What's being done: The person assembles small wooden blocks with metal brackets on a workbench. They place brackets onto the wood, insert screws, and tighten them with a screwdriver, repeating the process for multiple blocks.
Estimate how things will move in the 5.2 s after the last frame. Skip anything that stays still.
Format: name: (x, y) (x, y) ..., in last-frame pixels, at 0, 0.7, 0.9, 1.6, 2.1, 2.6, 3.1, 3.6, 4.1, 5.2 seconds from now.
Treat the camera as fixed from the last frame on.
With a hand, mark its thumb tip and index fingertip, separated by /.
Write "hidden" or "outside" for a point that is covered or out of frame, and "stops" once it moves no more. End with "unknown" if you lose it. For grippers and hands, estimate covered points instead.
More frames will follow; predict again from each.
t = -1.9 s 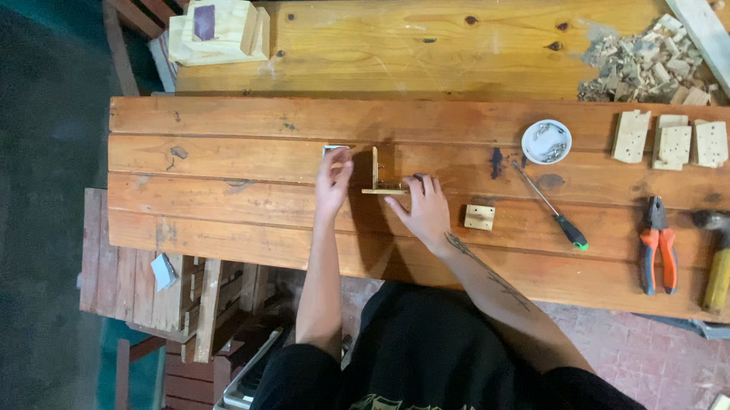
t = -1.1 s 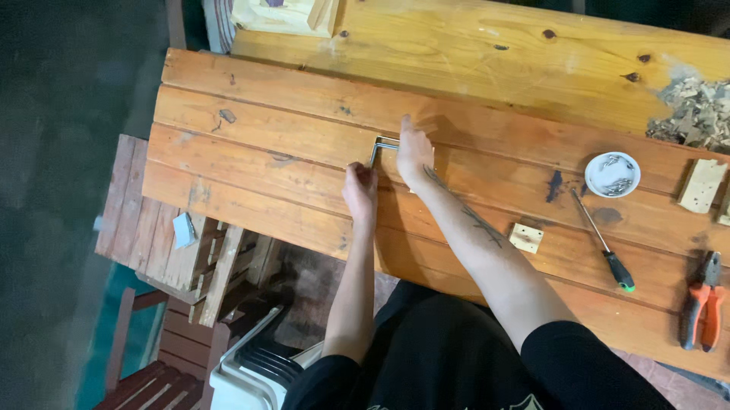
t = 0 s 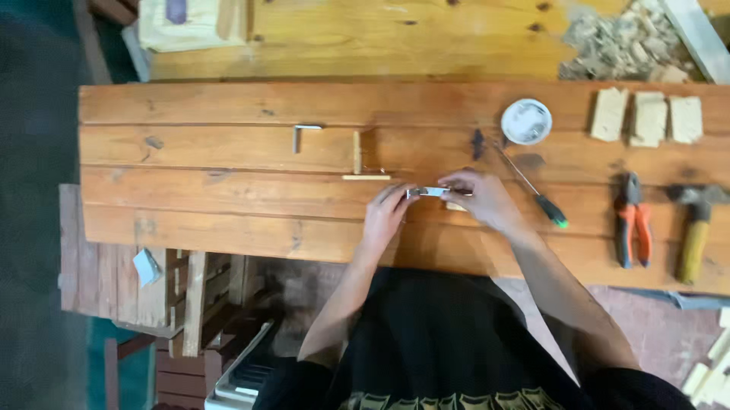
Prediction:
metal L-bracket: (429, 191) (464, 203) (463, 200) (463, 196) (466, 196) (465, 196) stops
small square drilled wooden block: (456, 204) (456, 204) (456, 204) (465, 186) stops
left hand: (415, 196)/(415, 185) (458, 209)/(458, 192) (456, 207)/(455, 192) (457, 201)/(453, 187) (458, 201)/(454, 188) (458, 201)/(455, 188) (467, 214)/(457, 206) (463, 207)/(462, 200) (462, 206)/(460, 203) (459, 202)/(465, 193)
right hand: (441, 197)/(439, 183) (467, 210)/(470, 204) (467, 206)/(469, 200) (471, 202)/(473, 195) (474, 202)/(477, 195) (473, 204)/(475, 196) (473, 203)/(475, 194) (514, 140)/(514, 135) (516, 127)/(520, 122) (477, 197)/(476, 192)

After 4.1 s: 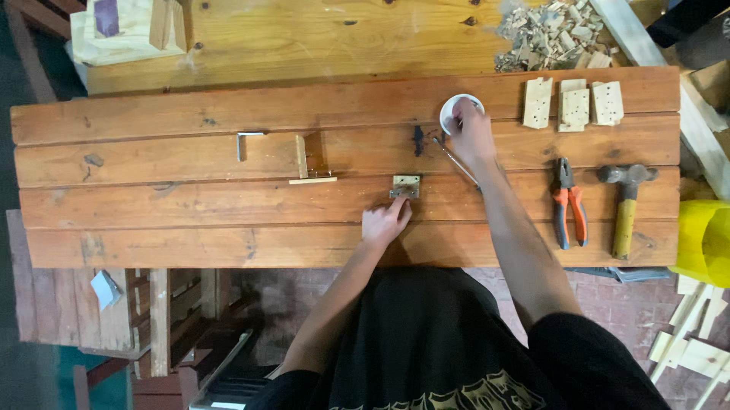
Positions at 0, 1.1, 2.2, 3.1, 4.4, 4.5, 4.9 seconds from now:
green and black screwdriver: (465, 172) (465, 172) (465, 172) (435, 196) (409, 201) (412, 204) (399, 203)
left hand: (406, 204)/(404, 202) (405, 201)/(410, 191) (410, 193)/(409, 191) (404, 190)/(400, 199) stops
right hand: (451, 124)/(454, 119) (420, 195)/(419, 190) (452, 197)/(467, 191) (433, 189)/(442, 179) (423, 189)/(433, 166) (426, 185)/(438, 173) (406, 191)/(413, 175)

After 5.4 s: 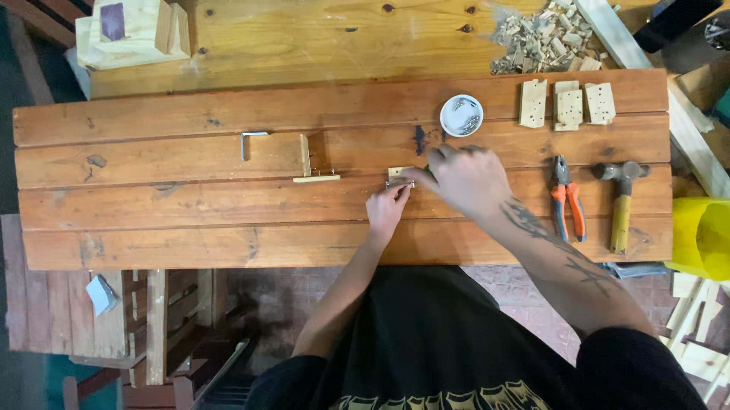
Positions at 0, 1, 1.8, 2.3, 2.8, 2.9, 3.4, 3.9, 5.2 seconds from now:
green and black screwdriver: (424, 171) (461, 175) (431, 171) (424, 169) (421, 170) (424, 173) (418, 173) (413, 168) (411, 166)
right hand: (415, 173)/(435, 160) (460, 174)/(478, 166) (435, 177)/(437, 161) (424, 182)/(421, 172) (423, 176)/(425, 159) (421, 180)/(435, 166) (421, 181)/(425, 176) (424, 177)/(418, 174) (430, 176)/(424, 177)

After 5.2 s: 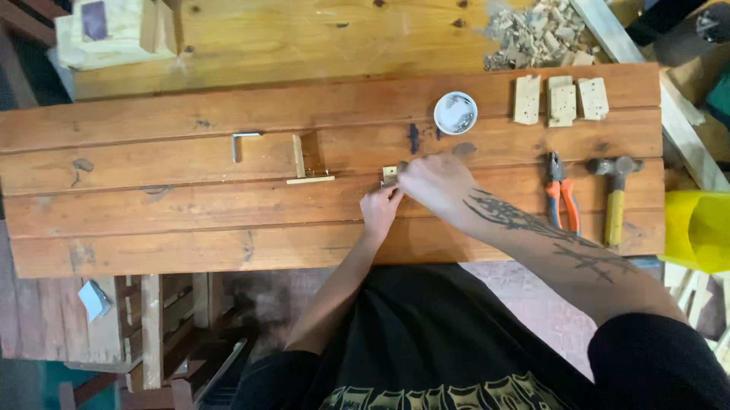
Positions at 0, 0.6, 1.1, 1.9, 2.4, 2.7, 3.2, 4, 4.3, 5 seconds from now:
small square drilled wooden block: (390, 174) (393, 173) (397, 176) (398, 183) (397, 181) (399, 187) (395, 187) (404, 183) stops
green and black screwdriver: (403, 170) (411, 159) (475, 173) (448, 160) (448, 160) (448, 160) (448, 160) (448, 160) (459, 175) (417, 171)
small metal screw: hidden (405, 180) (400, 185) (391, 193) (392, 191) hidden hidden hidden hidden hidden
left hand: (400, 186)/(399, 187) (401, 186)/(401, 184) (409, 184)/(405, 185) (398, 202)/(366, 157) (399, 201)/(382, 168) (398, 202)/(381, 170) (396, 202)/(379, 167) (391, 180)/(392, 176) stops
right hand: (423, 177)/(417, 178) (426, 163)/(425, 173) (475, 183)/(486, 172) (455, 104)/(452, 106) (451, 114)/(452, 115) (394, 174)/(390, 170) (388, 180)/(390, 169) (426, 179)/(439, 172) (469, 192)/(473, 175) (417, 177)/(429, 167)

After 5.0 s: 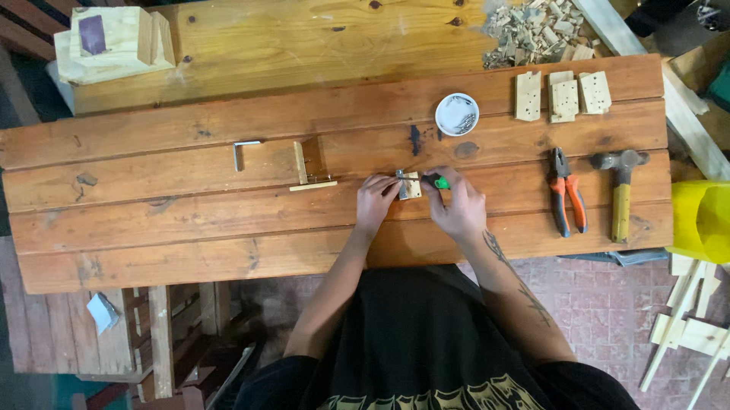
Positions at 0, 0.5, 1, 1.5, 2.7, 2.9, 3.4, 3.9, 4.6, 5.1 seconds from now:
green and black screwdriver: (424, 179) (416, 173) (403, 171) (408, 172) (405, 160) (398, 161) (403, 171) (401, 172) (387, 165) (387, 170)
right hand: (422, 181)/(434, 170) (418, 173)/(421, 150) (409, 171)/(410, 152) (411, 176)/(420, 156) (426, 166)/(407, 158) (405, 167)/(408, 159) (416, 177)/(413, 178) (422, 179)/(416, 185) (407, 172)/(395, 175) (408, 159)/(400, 172)

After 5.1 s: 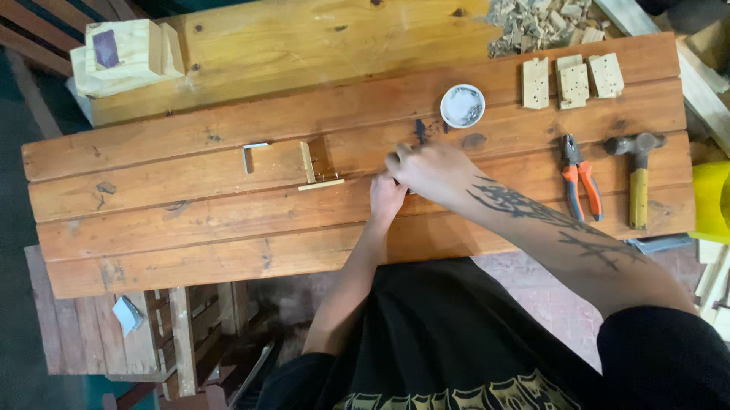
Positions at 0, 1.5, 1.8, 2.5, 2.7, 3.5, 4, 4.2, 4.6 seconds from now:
small square drilled wooden block: hidden (403, 190) (394, 198) (400, 189) (406, 189) (407, 165) stops
green and black screwdriver: (395, 159) (494, 167) stops
long notched drilled wooden block: (535, 83) (539, 90) (473, 154) (421, 182) (423, 182) (411, 170) stops
left hand: (404, 175)/(401, 174) (405, 203)/(399, 177) (398, 212)/(393, 187) (407, 204)/(406, 175) (413, 205)/(408, 172) (416, 197)/(411, 177) (416, 189)/(416, 172) stops
right hand: (416, 149)/(408, 162) (514, 111)/(542, 99) (479, 166)/(492, 153) (427, 175)/(424, 167) (428, 176)/(424, 169) (422, 183)/(424, 180) stops

